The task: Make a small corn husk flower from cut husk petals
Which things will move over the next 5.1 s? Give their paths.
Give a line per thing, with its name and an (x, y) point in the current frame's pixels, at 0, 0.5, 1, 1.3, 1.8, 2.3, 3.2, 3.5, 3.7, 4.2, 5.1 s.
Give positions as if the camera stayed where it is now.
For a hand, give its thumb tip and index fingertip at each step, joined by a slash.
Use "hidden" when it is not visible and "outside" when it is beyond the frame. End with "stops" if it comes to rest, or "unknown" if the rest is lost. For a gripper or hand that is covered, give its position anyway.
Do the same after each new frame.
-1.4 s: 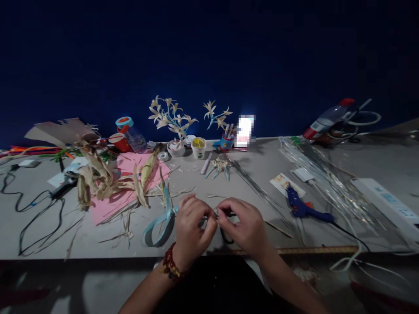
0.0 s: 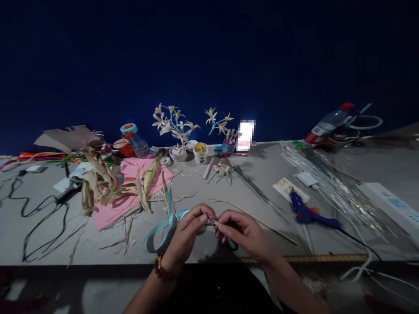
small corn husk petal: (212, 221) (213, 226) (212, 190) (198, 182) hidden hidden hidden hidden hidden hidden hidden
left hand: (206, 215)/(212, 220) (211, 219)/(208, 224) (190, 217)/(190, 224) (181, 220)/(181, 226) (169, 216)/(170, 223) (158, 216)/(159, 223) (148, 216)/(148, 224) (156, 214)/(156, 224) (157, 214)/(157, 223) (167, 219)/(170, 229) (142, 225)/(138, 219)
right hand: (217, 225)/(218, 231) (219, 225)/(217, 226) (215, 192)/(214, 194) (200, 182)/(198, 182) (197, 182)/(196, 179) (193, 179)/(190, 177) (198, 171)/(198, 172) unknown

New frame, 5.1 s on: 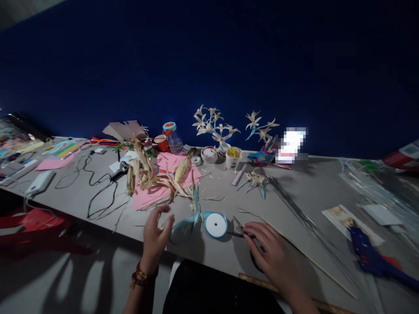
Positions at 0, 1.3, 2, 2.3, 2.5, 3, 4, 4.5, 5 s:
wide corn husk piece: (174, 186) (172, 185) (193, 202) (205, 215) (205, 214) (208, 214) (189, 178) (189, 186) (189, 186)
narrow corn husk strip: hidden hidden hidden hidden hidden hidden (254, 241) (242, 239) (233, 228)
left hand: (173, 217)/(169, 210) (172, 185)/(171, 190) (199, 208)/(196, 211) (206, 215)/(202, 218) (208, 218)/(206, 222) (208, 220)/(205, 227) (195, 192)/(192, 187) (242, 228)/(237, 231) (232, 218)/(228, 223)
right hand: (247, 237)/(242, 233) (288, 244)/(281, 241) (210, 216)/(209, 210) (207, 216)/(209, 221) (208, 218)/(211, 224) (212, 221)/(213, 226) (253, 224)/(255, 232) (238, 240)/(244, 245) (239, 254)/(244, 258)

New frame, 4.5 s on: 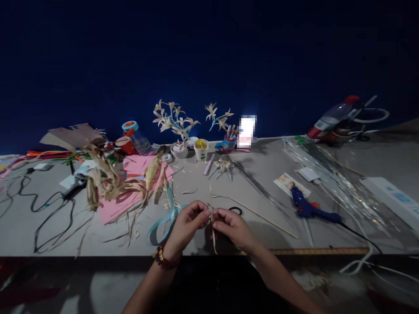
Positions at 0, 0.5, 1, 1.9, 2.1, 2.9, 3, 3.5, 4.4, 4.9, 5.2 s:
wooden skewer: (263, 217) (263, 217) (263, 217) (264, 212) (232, 231) (223, 239) (216, 238) (213, 240) (215, 246) (213, 244) (214, 243)
narrow corn husk strip: (212, 220) (203, 213) (201, 215) (222, 214) (223, 223) (225, 226) (222, 226) (221, 222) (214, 235) (225, 230) (220, 236)
left hand: (211, 210)/(208, 215) (201, 204)/(199, 210) (208, 231)/(207, 232) (215, 226)/(214, 230) (218, 227)/(216, 231) (211, 233)/(208, 238) (211, 234)/(208, 239) (209, 238)/(208, 242) (207, 243)/(206, 249) stops
right hand: (208, 222)/(214, 225) (210, 234)/(215, 237) (211, 237)/(215, 241) (262, 213)/(260, 210) (228, 226)/(229, 228) (215, 229)/(216, 243) (212, 232)/(214, 245) (210, 235)/(214, 249) (212, 237)/(214, 258) (211, 238)/(210, 255) (212, 238)/(215, 253)

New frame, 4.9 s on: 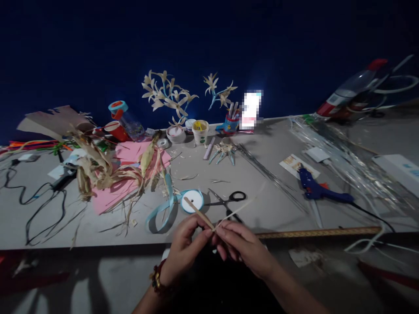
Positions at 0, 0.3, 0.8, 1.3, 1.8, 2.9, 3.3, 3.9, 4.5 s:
wooden skewer: (217, 231) (218, 229) (217, 234) (218, 234) (224, 236) (261, 239) (223, 237) (278, 229) (228, 236)
narrow corn husk strip: (230, 215) (224, 222) (225, 222) (220, 228) (225, 227) (234, 222) (223, 226) (225, 228) (214, 212)
left hand: (210, 230)/(209, 235) (211, 232)/(210, 237) (205, 229)/(204, 237) (210, 230)/(210, 236) (209, 234)/(209, 241) (212, 231)/(212, 236) (213, 233)/(213, 234) (210, 232)/(209, 237) (207, 225)/(204, 228)
right hand: (215, 225)/(214, 243) (216, 225)/(219, 240) (212, 228)/(216, 246) (213, 229)/(215, 246) (220, 228)/(222, 250) (248, 216)/(245, 235) (216, 234)/(222, 255) (270, 214)/(272, 246) (211, 232)/(211, 230)

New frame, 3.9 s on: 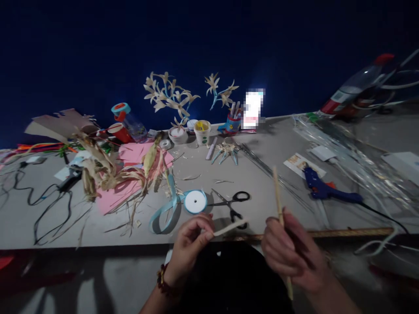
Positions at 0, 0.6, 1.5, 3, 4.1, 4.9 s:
wooden skewer: (282, 229) (232, 235) (236, 229) (238, 238) (248, 248) (247, 231)
narrow corn husk strip: (228, 229) (216, 212) (219, 239) (224, 236) (228, 237) (222, 232)
left hand: (213, 232)/(212, 237) (210, 225)/(207, 228) (207, 235)/(217, 236) (215, 238)/(214, 241) (217, 239)/(215, 243) (210, 224)/(211, 217)
right hand: (274, 214)/(277, 246) (214, 232)/(214, 230) (223, 241)/(229, 240) (231, 226)/(248, 260) (237, 228)/(253, 260) (228, 236)/(233, 238)

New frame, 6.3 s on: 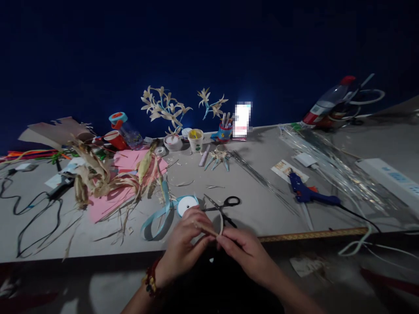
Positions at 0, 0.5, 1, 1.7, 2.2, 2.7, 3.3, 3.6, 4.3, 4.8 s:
black scissors: (219, 208) (219, 208) (219, 208) (219, 208) (219, 208) (220, 211) (248, 230) (225, 239) (225, 220) (224, 220)
wooden skewer: (225, 241) (237, 243) (266, 244) (264, 197) stops
narrow corn husk strip: (221, 226) (221, 241) (233, 239) (213, 218) (190, 221) (180, 217) (186, 216) (191, 207) (196, 191) (195, 191)
left hand: (214, 236)/(217, 237) (210, 239)/(212, 242) (207, 235)/(210, 240) (207, 226)/(208, 231) (197, 232)/(196, 235) (182, 218)/(181, 221) (179, 211)/(178, 215) (186, 201)/(183, 207) (195, 186)/(193, 194) (195, 186)/(193, 193)
right hand: (217, 236)/(224, 256) (227, 234)/(237, 265) (267, 231)/(281, 269) (228, 219)/(225, 217) (205, 239)/(203, 240) (234, 221)/(231, 210) (246, 248)/(242, 242) (227, 256)/(225, 248) (222, 229)/(225, 229) (221, 231)/(229, 231)

